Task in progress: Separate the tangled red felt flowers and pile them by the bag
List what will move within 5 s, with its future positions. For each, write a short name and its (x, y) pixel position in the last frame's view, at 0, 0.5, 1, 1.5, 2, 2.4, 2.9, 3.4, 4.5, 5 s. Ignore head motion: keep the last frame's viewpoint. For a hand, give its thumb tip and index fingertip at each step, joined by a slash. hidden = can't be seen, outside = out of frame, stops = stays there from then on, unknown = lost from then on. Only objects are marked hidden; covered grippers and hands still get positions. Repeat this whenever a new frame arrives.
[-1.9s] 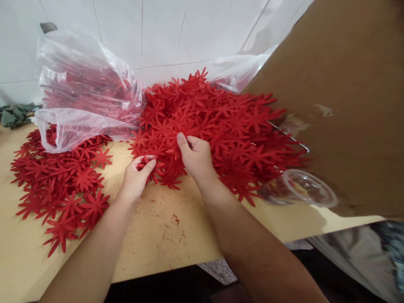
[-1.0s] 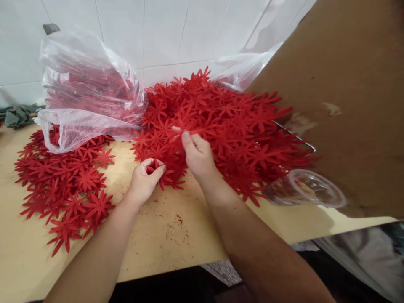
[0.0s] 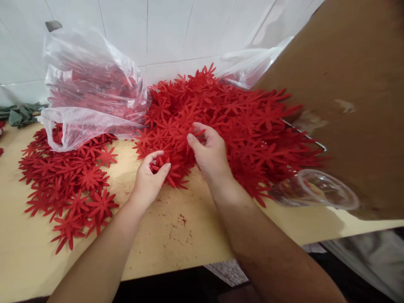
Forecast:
stack of red felt flowers: (159, 163) (153, 160) (156, 157) (159, 155) (155, 158) (156, 155) (158, 157) (152, 159) (155, 160) (150, 164)
left hand: (171, 164)/(164, 154) (163, 154)/(158, 158) (162, 159)/(160, 154) (170, 160)/(163, 154) (162, 157)/(157, 159) (160, 156)/(157, 157) (163, 157)/(161, 159) (158, 155)/(156, 160) (164, 159)/(159, 161) (165, 161)/(158, 163)
right hand: (185, 135)/(189, 128) (154, 168)/(156, 160) (170, 143)/(168, 149) (163, 146)/(164, 156) (181, 132)/(184, 144) (182, 133)/(188, 136) (169, 144)/(173, 153) (173, 143)/(172, 137) (164, 146)/(168, 150) (178, 135)/(183, 139)

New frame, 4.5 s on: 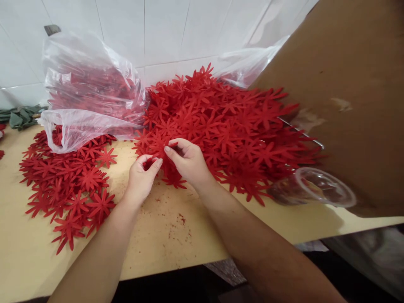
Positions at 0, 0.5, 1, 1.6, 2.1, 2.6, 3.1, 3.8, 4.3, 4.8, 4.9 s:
stack of red felt flowers: (153, 161) (149, 164) (149, 160) (147, 161) (155, 155) (151, 161) (149, 159) (174, 176) (163, 196) (161, 193) (162, 189)
left hand: (162, 160)/(157, 161) (163, 161)/(157, 164) (163, 160)/(159, 154) (161, 159)/(157, 155) (159, 157)/(155, 146) (153, 162)/(156, 149) (156, 159)/(157, 149) (173, 169)/(173, 167) (166, 198)/(159, 196) (159, 189)/(157, 187) (160, 187)/(158, 185)
right hand: (163, 147)/(166, 150) (176, 136)/(181, 140) (172, 138)/(188, 153) (182, 131)/(190, 144) (159, 156)/(161, 157) (192, 123)/(196, 138) (190, 127)/(196, 126) (177, 165)/(175, 172) (175, 179)/(174, 182) (184, 170)/(183, 169) (185, 169)/(185, 175)

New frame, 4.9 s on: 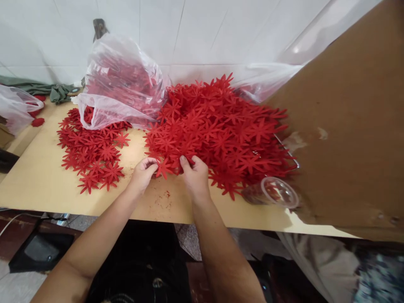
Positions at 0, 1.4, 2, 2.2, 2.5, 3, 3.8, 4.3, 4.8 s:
stack of red felt flowers: (160, 167) (165, 162) (161, 162) (165, 162) (163, 162) (165, 159) (172, 157) (168, 159) (167, 162)
left hand: (159, 166)/(158, 164) (163, 159)/(162, 167) (165, 160)/(162, 162) (165, 158)/(162, 164) (164, 157)/(164, 163) (168, 161)/(168, 157) (173, 150)/(172, 151) (169, 153)/(165, 158) (171, 162)/(170, 154)
right hand: (180, 157)/(180, 162) (179, 153)/(178, 160) (179, 155)/(175, 155) (170, 158)/(170, 159) (165, 161)/(166, 161) (187, 156)/(189, 153) (178, 159)/(176, 157) (168, 160)/(168, 155) (187, 157)/(186, 156)

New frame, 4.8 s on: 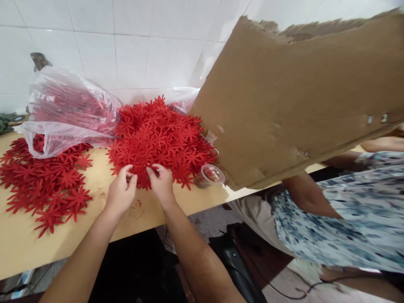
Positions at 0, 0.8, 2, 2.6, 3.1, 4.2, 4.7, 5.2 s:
stack of red felt flowers: (132, 176) (129, 177) (133, 173) (136, 174) (149, 169) (133, 167) hidden hidden
left hand: (135, 175)/(134, 168) (131, 173)/(130, 174) (137, 170)/(135, 172) (139, 171)/(137, 169) (149, 172)/(147, 168) (129, 165)/(130, 160) (88, 168)/(83, 161) (89, 167)/(86, 158)
right hand: (147, 167)/(146, 167) (142, 172)/(147, 184) (155, 165)/(159, 172) (153, 164)/(157, 170) (152, 168)/(154, 174) (148, 181)/(147, 181) (154, 167)/(161, 156) (147, 175)/(146, 168)

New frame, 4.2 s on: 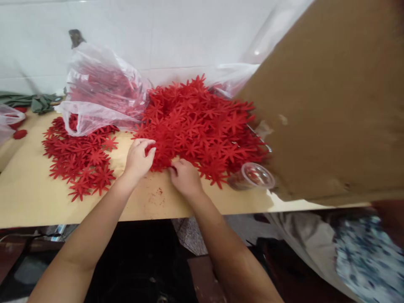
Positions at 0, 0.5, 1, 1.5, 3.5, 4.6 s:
stack of red felt flowers: (110, 144) (109, 145) (111, 144) (144, 171) hidden hidden
left hand: (153, 149)/(155, 145) (112, 148)/(108, 141) (114, 147)/(111, 138) (148, 176)/(152, 172) (144, 149)/(152, 134) (132, 153)/(150, 140)
right hand: (172, 169)/(170, 169) (180, 155)/(190, 144) (173, 162)/(172, 155) (147, 164)/(146, 160) (154, 153)/(145, 141) (139, 165)/(135, 139)

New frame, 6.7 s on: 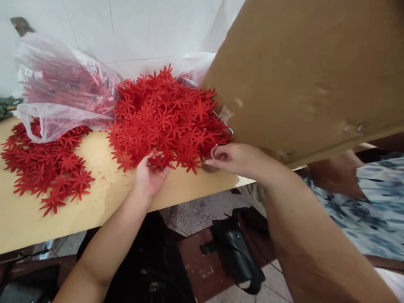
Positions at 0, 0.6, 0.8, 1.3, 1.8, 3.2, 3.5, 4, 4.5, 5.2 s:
stack of red felt flowers: (160, 159) (141, 153) (141, 158) (140, 161) (130, 158) (127, 160) (128, 159) (127, 161) (108, 163) (124, 162)
left hand: (153, 153)/(158, 152) (136, 150)/(142, 151) (134, 150)/(148, 147) (139, 159)/(137, 157) (134, 159)/(131, 156) (128, 159)/(127, 161) (128, 158)/(128, 158) (129, 159)/(129, 159) (110, 155)/(110, 157) (124, 158)/(124, 162)
right hand: (207, 161)/(218, 164) (148, 174)/(144, 154) (144, 160)/(144, 144) (141, 155)/(144, 154) (128, 167)/(135, 147) (123, 160)/(130, 157) (129, 153)/(135, 158) (127, 153)/(135, 165) (124, 160)/(131, 167) (121, 160)/(126, 158)

